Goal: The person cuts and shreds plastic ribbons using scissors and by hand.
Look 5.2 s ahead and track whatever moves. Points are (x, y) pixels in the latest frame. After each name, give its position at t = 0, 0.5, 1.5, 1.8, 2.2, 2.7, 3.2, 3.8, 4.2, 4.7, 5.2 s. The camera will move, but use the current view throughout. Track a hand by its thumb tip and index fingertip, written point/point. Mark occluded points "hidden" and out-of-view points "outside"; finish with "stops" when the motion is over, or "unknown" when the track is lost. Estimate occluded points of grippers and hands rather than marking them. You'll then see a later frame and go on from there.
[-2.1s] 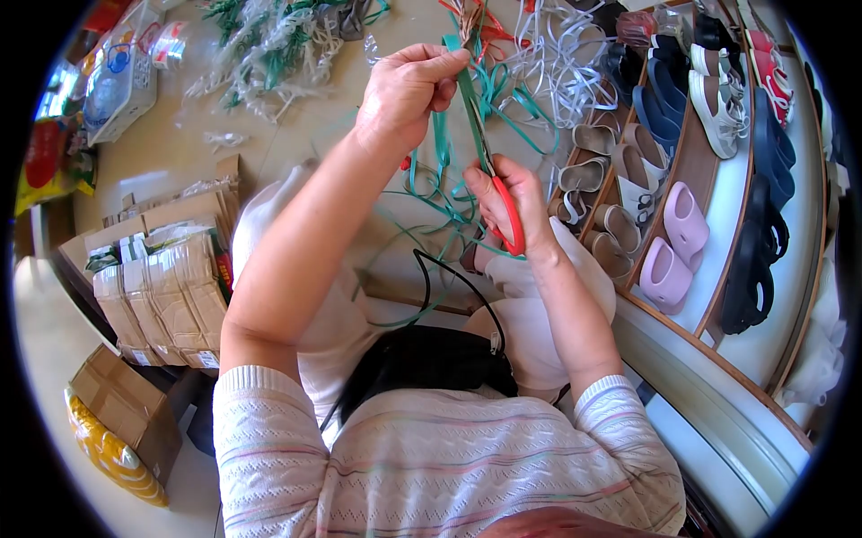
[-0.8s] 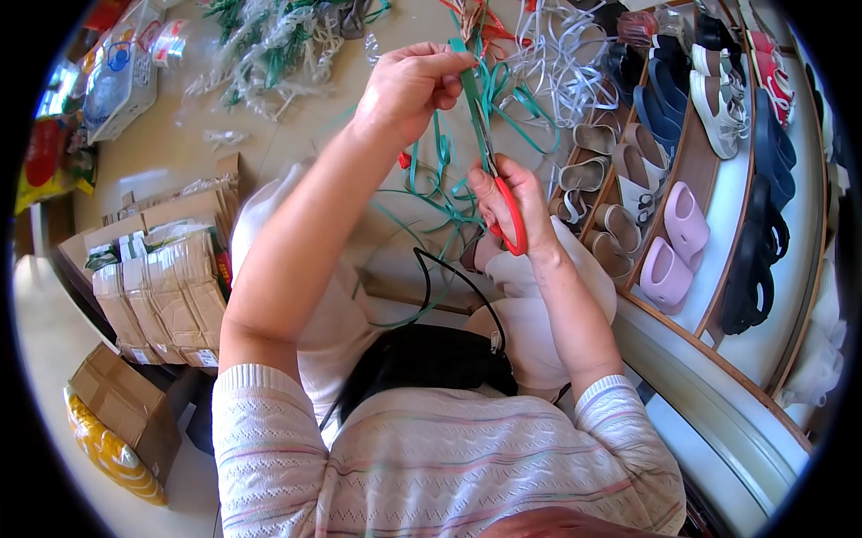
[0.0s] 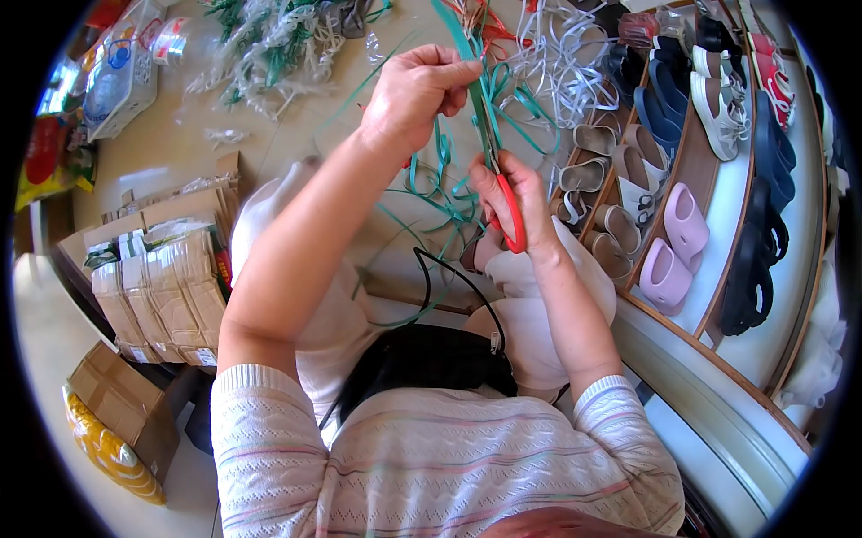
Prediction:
left hand: (477, 65)/(466, 71) (470, 59)/(460, 64) (468, 53)/(452, 62) (473, 58)/(459, 65) (477, 58)/(462, 67) (478, 60)/(466, 75) (478, 64)/(466, 76) (466, 50)/(457, 63) (482, 68)/(469, 78) (475, 58)/(463, 70) (476, 59)/(463, 69)

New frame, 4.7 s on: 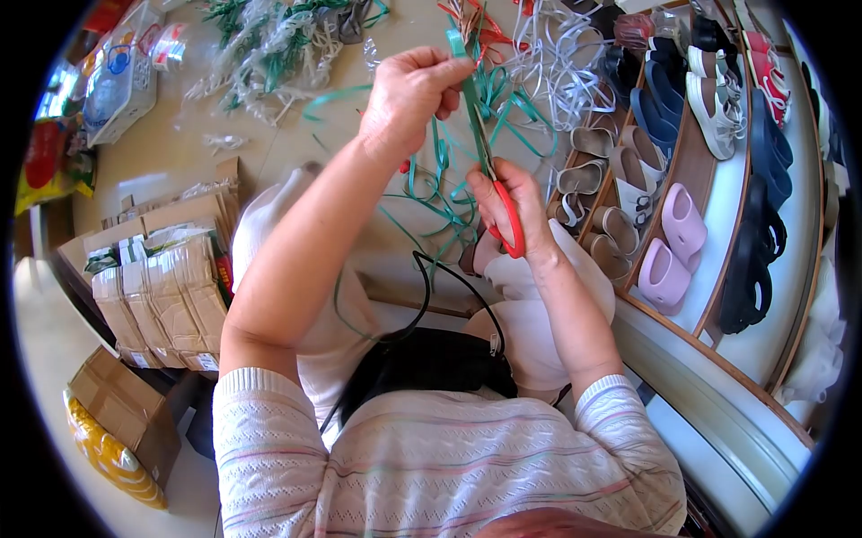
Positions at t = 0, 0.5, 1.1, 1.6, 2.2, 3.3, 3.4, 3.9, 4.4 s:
red-handled scissors: (496, 183) (497, 182) (501, 178) (503, 176) (503, 176) (512, 171) (512, 171) (517, 168) (591, 159)
long green plastic ribbon: (469, 91) (470, 92) (477, 94) (481, 100) (482, 103) (503, 129) (503, 129) (506, 131) (426, 101)
left hand: (471, 63)/(459, 75) (472, 64)/(460, 74) (473, 68)/(464, 78) (477, 75)/(472, 82) (483, 81)/(477, 88) (499, 114)/(495, 116) (499, 114)/(496, 116) (499, 111)/(495, 115) (412, 56)/(420, 61)
right hand: (469, 176)/(470, 181) (469, 176)/(474, 181) (473, 174)/(477, 175) (473, 169)/(480, 174) (476, 169)/(479, 174) (489, 154)/(480, 160) (489, 154)/(480, 164) (497, 155)/(497, 173) (595, 138)/(566, 139)

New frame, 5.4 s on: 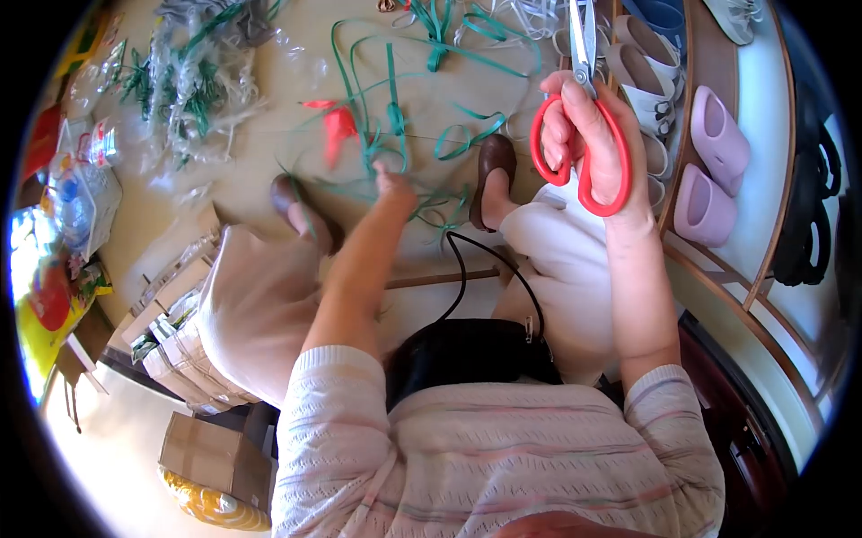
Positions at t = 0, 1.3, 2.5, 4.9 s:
red-handled scissors: (582, 105) (541, 198) hidden outside
long green plastic ribbon: (391, 134) (452, 257) outside outside
tangle of thin green ribbon strips: (424, 195) hidden (172, 337) (438, 237)
left hand: (401, 210)/(399, 194) (449, 309)/(463, 315) unknown
right hand: (575, 84)/(547, 95) (506, 222)/(497, 150) unknown

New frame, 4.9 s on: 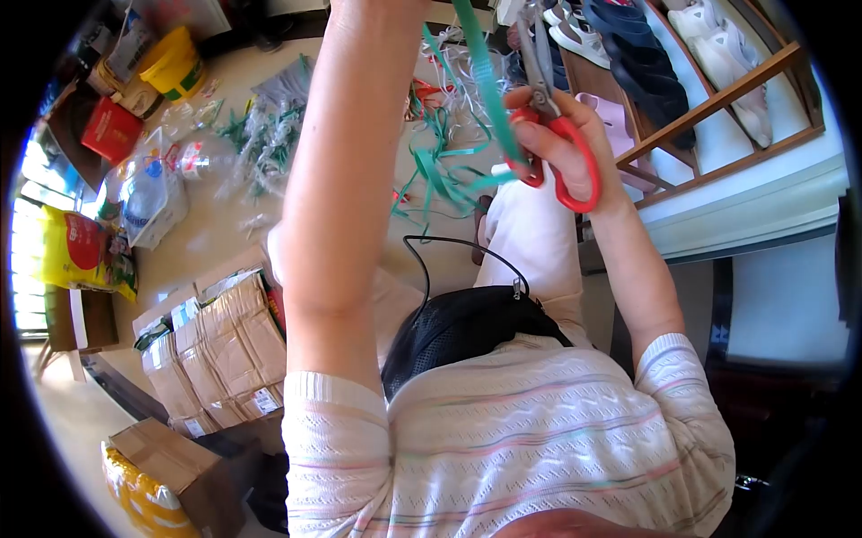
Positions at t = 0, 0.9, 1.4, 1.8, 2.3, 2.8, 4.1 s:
red-handled scissors: (547, 118) hidden hidden hidden outside (450, 51) (420, 109)
long green plastic ribbon: (485, 78) (528, 58) (472, 95) (457, 82) (436, 67) (380, 91) (380, 75)
tangle of thin green ribbon strips: (442, 175) (432, 196) stops
left hand: outside (325, 149)/(328, 143) (269, 177)/(271, 166) unknown

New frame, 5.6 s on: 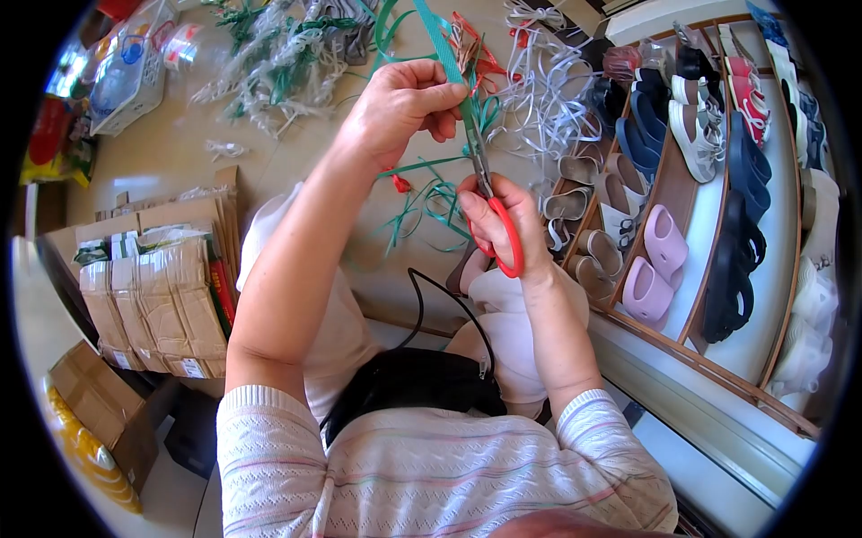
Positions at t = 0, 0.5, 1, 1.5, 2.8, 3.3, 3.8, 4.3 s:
left hand: (469, 86)/(459, 97) (470, 92)/(460, 102) (453, 75)/(444, 86) (453, 80)/(441, 91) (467, 88)/(456, 97) (459, 86)/(447, 93) stops

